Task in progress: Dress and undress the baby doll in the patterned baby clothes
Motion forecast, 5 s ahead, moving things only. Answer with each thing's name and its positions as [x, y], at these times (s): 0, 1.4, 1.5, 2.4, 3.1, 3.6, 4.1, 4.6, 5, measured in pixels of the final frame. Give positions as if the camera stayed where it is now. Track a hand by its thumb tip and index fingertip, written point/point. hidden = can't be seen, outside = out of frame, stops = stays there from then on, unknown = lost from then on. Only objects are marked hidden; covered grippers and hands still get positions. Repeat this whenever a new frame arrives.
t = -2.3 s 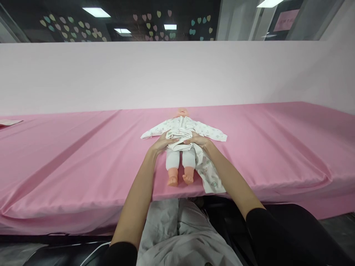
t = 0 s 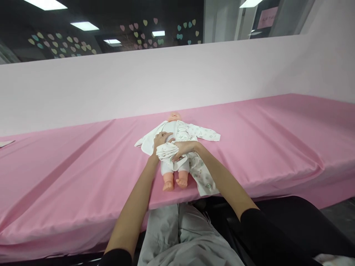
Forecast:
baby doll: [175, 142] [169, 142] [168, 141] hidden [172, 141] [172, 141] [171, 141] [168, 141] [167, 142]
patterned baby pants: [185, 157] [188, 156] [189, 156] [182, 155] [193, 142] [190, 146] [182, 146] stops
left hand: [173, 139]/[172, 134] [161, 140]/[147, 131] [158, 137]/[146, 130] unknown

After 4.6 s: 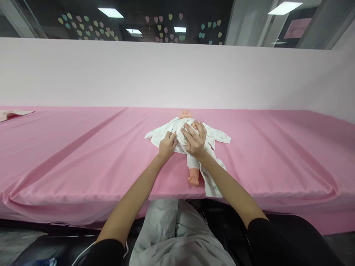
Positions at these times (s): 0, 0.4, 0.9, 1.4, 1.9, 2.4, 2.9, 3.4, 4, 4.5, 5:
patterned baby pants: [195, 145] [193, 144] [189, 144] [187, 145] [185, 146] [182, 148] [185, 153] [186, 158] [189, 160] [188, 156] [186, 156]
left hand: [176, 139]/[177, 131] [174, 138]/[174, 129] [174, 137]/[173, 133] [165, 128]/[173, 126] [166, 131]/[171, 127] [162, 129]/[168, 127] unknown
right hand: [186, 136]/[180, 129] [185, 135]/[191, 121] [178, 138]/[176, 129] [175, 141]/[170, 131] [175, 136]/[179, 137] [173, 143]/[175, 132] [191, 147]/[189, 143] [183, 157]/[180, 148] [191, 155]/[187, 154] [189, 141]/[192, 144] [187, 144]/[195, 146]

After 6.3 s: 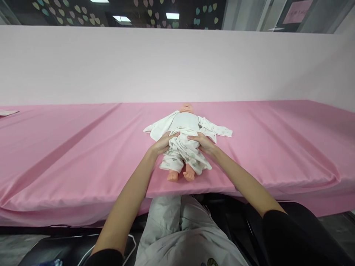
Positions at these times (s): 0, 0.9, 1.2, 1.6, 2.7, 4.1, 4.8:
left hand: [181, 133]/[185, 132] [182, 141]/[185, 132] [182, 136]/[184, 131] [182, 132]/[185, 132] [186, 147]/[188, 137] [183, 141]/[184, 140] [183, 151]/[187, 140]
right hand: [186, 138]/[186, 136] [187, 138]/[186, 134] [187, 137]/[187, 132] [186, 141]/[183, 134] [188, 138]/[186, 135] [191, 148]/[185, 134] [195, 147]/[186, 135]

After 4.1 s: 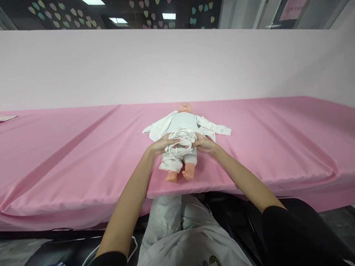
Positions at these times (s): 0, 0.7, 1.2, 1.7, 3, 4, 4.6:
patterned baby pants: [179, 147] [179, 146] [179, 147] [175, 146] [174, 148] [170, 152] [174, 147]
left hand: [182, 141]/[183, 140] [182, 151]/[186, 139] [181, 141]/[176, 143] [172, 138]/[164, 144] [168, 153]/[175, 142] [160, 151]/[164, 142] [175, 137]/[172, 129]
right hand: [190, 148]/[183, 134] [193, 146]/[185, 135] [189, 145]/[184, 134] [194, 144]/[185, 146] [187, 135]/[185, 125] [190, 142]/[181, 137] [188, 144]/[180, 140]

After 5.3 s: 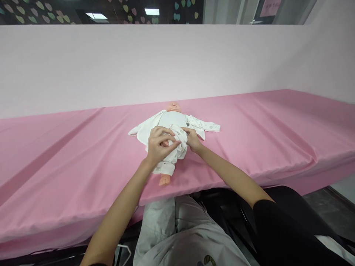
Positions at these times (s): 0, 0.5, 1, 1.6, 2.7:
left hand: [181, 143]/[176, 143] [184, 146]/[175, 126] [182, 145]/[176, 126] [180, 148]/[174, 124] [166, 142]/[168, 141]
right hand: [176, 134]/[174, 129] [181, 132]/[179, 129] [184, 126]/[182, 133] [193, 129]/[192, 128] [183, 129]/[180, 136]

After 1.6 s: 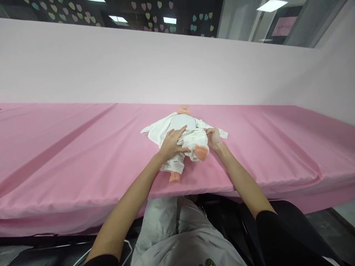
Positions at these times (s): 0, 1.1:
left hand: [191, 149]/[188, 127] [178, 142]/[179, 141]
right hand: [205, 133]/[204, 132] [195, 132]/[191, 138]

